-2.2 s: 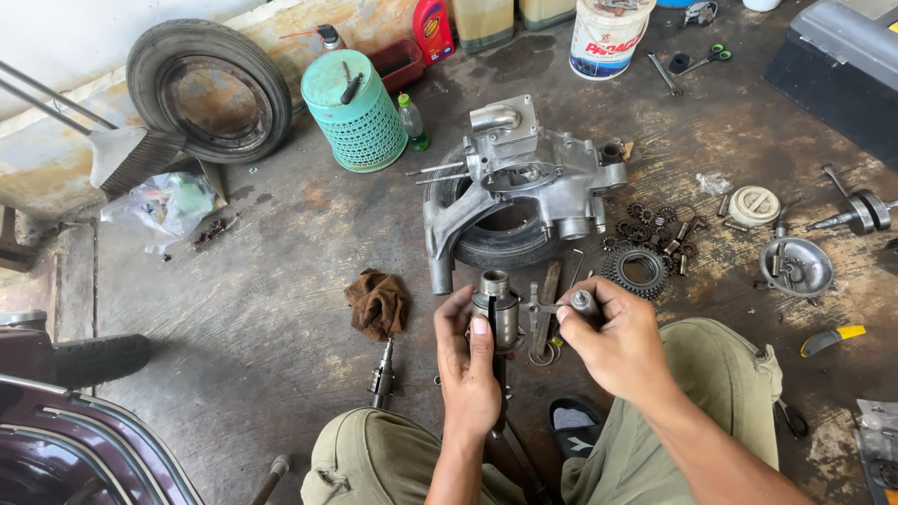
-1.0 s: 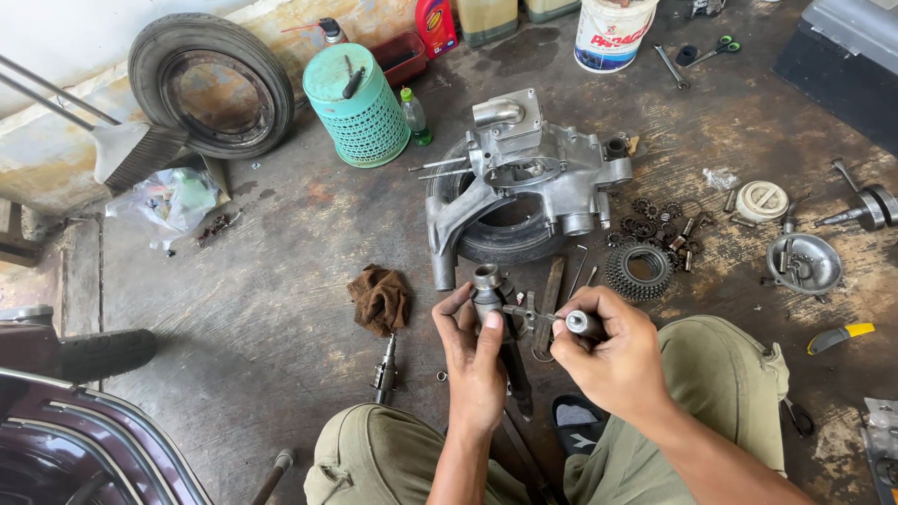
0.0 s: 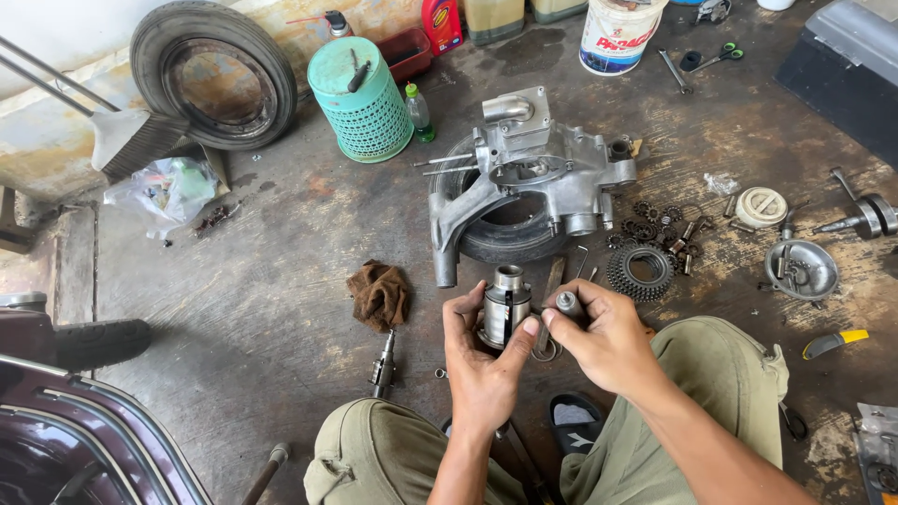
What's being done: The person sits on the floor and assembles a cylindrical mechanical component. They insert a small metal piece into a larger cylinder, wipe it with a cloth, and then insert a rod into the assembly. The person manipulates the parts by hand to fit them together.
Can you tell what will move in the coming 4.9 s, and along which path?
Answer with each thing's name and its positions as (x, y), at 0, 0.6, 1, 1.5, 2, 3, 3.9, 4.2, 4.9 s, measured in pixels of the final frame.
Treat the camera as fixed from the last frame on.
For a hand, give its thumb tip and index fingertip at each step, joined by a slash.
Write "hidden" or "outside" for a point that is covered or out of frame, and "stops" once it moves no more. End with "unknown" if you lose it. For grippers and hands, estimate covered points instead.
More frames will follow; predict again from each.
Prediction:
slotted cylindrical steel shaft: (504, 311) (510, 312) (516, 309) (521, 309) (523, 311) (518, 310) (519, 313) (532, 323) (528, 332)
short steel rod: (571, 307) (571, 309) (578, 309) (584, 308) (584, 307) (577, 310) (583, 315) (591, 310) (591, 310)
left hand: (532, 327)/(488, 289) (539, 330)/(496, 289) (526, 333)/(499, 285) (516, 344)/(505, 286) (516, 344)/(506, 288) (512, 337)/(493, 289) (513, 346)/(492, 293) (541, 358)/(498, 315) (542, 366)/(496, 317)

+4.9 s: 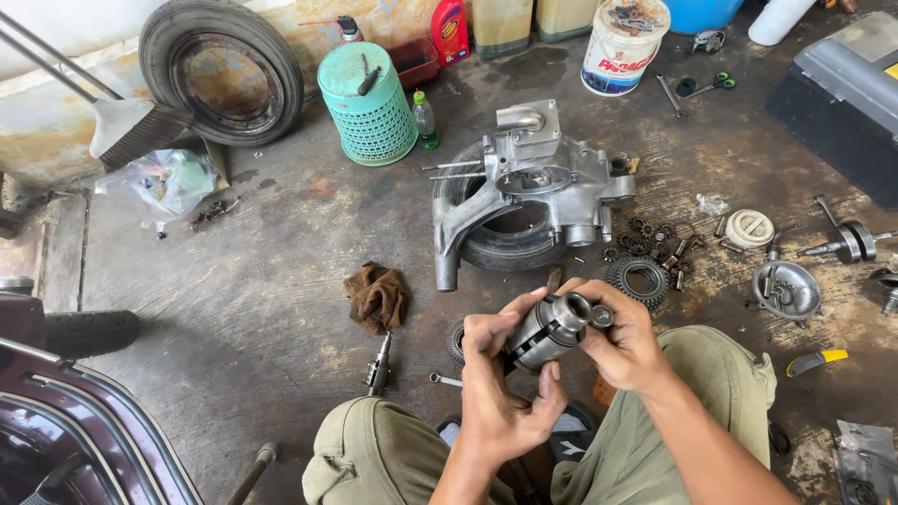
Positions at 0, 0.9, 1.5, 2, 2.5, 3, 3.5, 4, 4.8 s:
slotted cylindrical steel shaft: (543, 334) (516, 315) (503, 311) (494, 326) (480, 330) (485, 328) (497, 326) (513, 314) (524, 314)
short steel rod: (600, 317) (583, 323) (592, 327) (601, 300) (582, 304) (595, 304) (595, 314) (586, 305) (599, 303)
small cross-shaped metal piece: hidden (545, 313) (537, 307) (545, 295) (529, 309) (533, 305) (530, 308) hidden hidden
left hand: (556, 369)/(513, 318) (528, 328)/(504, 286) (509, 324)/(492, 281) (528, 327)/(501, 293) (516, 327)/(492, 299) (518, 323)/(497, 297) (461, 311)/(496, 291) (523, 332)/(502, 291) (538, 334)/(512, 291)
right hand: (571, 335)/(561, 307) (558, 328)/(559, 317) (562, 328)/(565, 311) (571, 315)/(573, 302) (560, 327)/(555, 299) (558, 313)/(560, 301) (558, 319)/(559, 307) (553, 314)/(552, 307) (564, 312)/(565, 307)

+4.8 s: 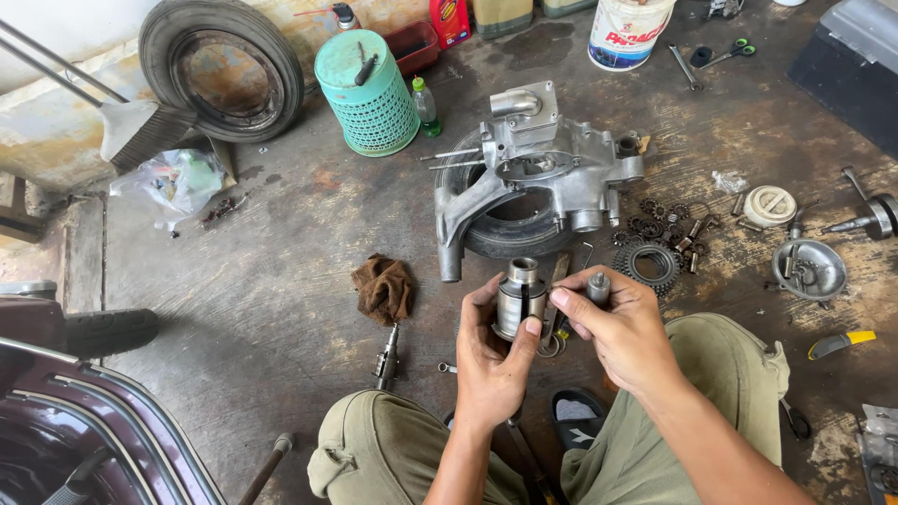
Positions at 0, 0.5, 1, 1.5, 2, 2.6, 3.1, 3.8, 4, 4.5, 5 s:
slotted cylindrical steel shaft: (519, 304) (522, 305) (519, 304) (521, 307) (513, 306) (518, 309) (513, 322) (528, 327) (529, 330) (523, 346) (524, 345)
short steel rod: (598, 290) (596, 285) (584, 290) (586, 296) (578, 294) (590, 295) (585, 307) (591, 300) (593, 301) (588, 317) (591, 314)
left hand: (534, 325)/(507, 281) (539, 326)/(509, 281) (535, 324)/(508, 281) (536, 331)/(495, 295) (530, 327)/(492, 305) (535, 334)/(492, 296) (537, 348)/(487, 319) (537, 349)/(497, 336) (534, 349)/(497, 342) (520, 355)/(484, 353) (523, 351)/(485, 354)
right hand: (561, 301)/(563, 296) (565, 299)/(562, 290) (556, 301)/(552, 290) (555, 301)/(552, 291) (545, 302)/(548, 291) (553, 304)/(552, 294) (547, 324)/(548, 309) (565, 325)/(558, 317) (568, 329)/(558, 316) (562, 349)/(557, 330) (561, 346)/(558, 328)

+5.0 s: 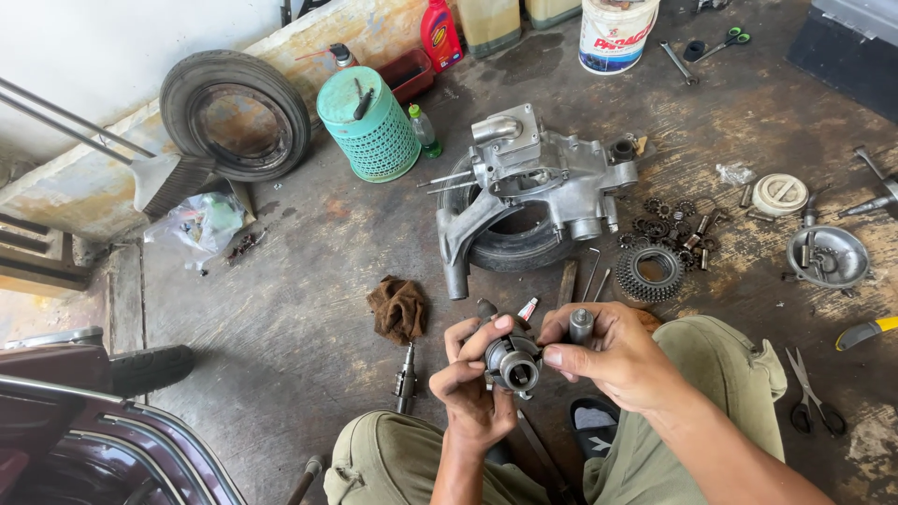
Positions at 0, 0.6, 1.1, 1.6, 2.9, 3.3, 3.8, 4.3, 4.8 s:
slotted cylindrical steel shaft: (512, 362) (515, 360) (517, 362) (518, 364) (504, 327) (507, 326) (507, 324) (504, 338) (498, 358)
short steel rod: (581, 325) (578, 323) (579, 323) (577, 322) (568, 302) (571, 303) (564, 307) (554, 315) (554, 354)
left hand: (513, 367)/(474, 374) (518, 367)/(474, 374) (517, 373)/(476, 372) (516, 372)/(475, 370) (526, 352)/(474, 332) (530, 355)/(481, 303) (521, 349)/(476, 300) (480, 335)/(505, 302) (471, 357)/(508, 309)
right hand: (553, 359)/(549, 341) (553, 354)/(549, 338) (553, 356)/(550, 341) (552, 356)/(548, 339) (543, 327)/(539, 311) (545, 327)/(540, 310) (541, 324)/(537, 310) (525, 340)/(527, 314) (515, 376)/(532, 350)

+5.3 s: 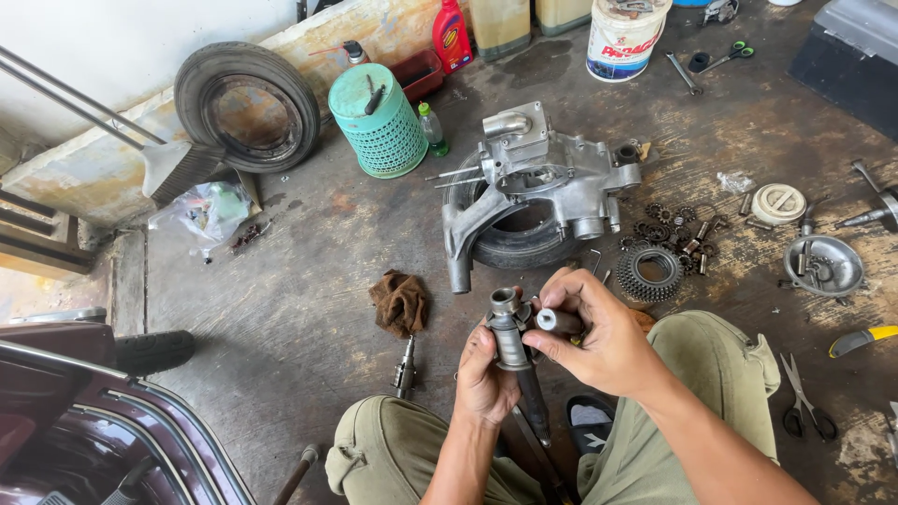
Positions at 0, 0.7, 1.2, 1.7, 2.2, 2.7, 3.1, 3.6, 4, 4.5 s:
slotted cylindrical steel shaft: (509, 339) (515, 328) (550, 335) (550, 327) (551, 333) (553, 329) (562, 330) stops
short steel rod: (560, 321) (568, 293) (577, 267) (598, 258) (597, 282) (606, 280) (605, 260) (587, 264) (574, 273) (574, 275)
left hand: (487, 334)/(519, 293) (494, 321)/(505, 288) (550, 344)/(544, 292) (558, 339)/(539, 291) (555, 340)/(545, 304) (560, 338)/(550, 299) (574, 350)/(558, 300) (580, 351)/(565, 304) (573, 346)/(560, 301) (574, 346)/(559, 300)
right hand: (533, 345)/(551, 310) (562, 308)/(562, 277) (578, 272)/(577, 217) (585, 267)/(570, 263) (551, 308)/(588, 291) (556, 302)/(593, 290) (606, 254)/(583, 226) (576, 269)/(574, 232) (562, 287)/(562, 257) (569, 273)/(564, 256)

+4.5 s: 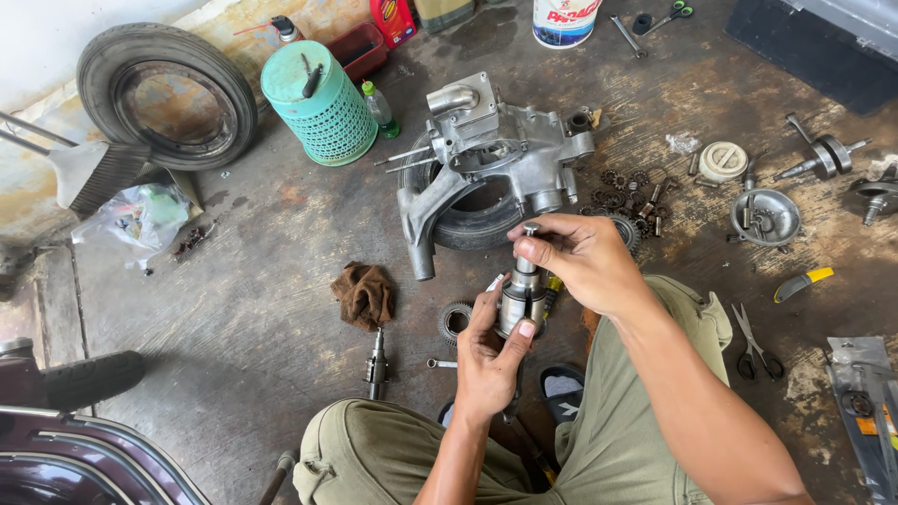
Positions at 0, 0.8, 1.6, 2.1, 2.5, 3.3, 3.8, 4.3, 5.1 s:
left hand: (531, 325)/(514, 279) (531, 326)/(512, 279) (529, 329)/(519, 286) (529, 332)/(517, 285) (532, 338)/(512, 280) (530, 340)/(514, 282) (532, 342)/(515, 282) (534, 348)/(516, 283) (542, 350)/(520, 283)
right hand: (521, 252)/(514, 234) (523, 242)/(511, 236) (528, 233)/(514, 229) (523, 230)/(511, 229) (518, 245)/(517, 244) (518, 247)/(518, 253) (515, 246)/(533, 245) (516, 270)/(521, 253) (521, 268)/(534, 261)

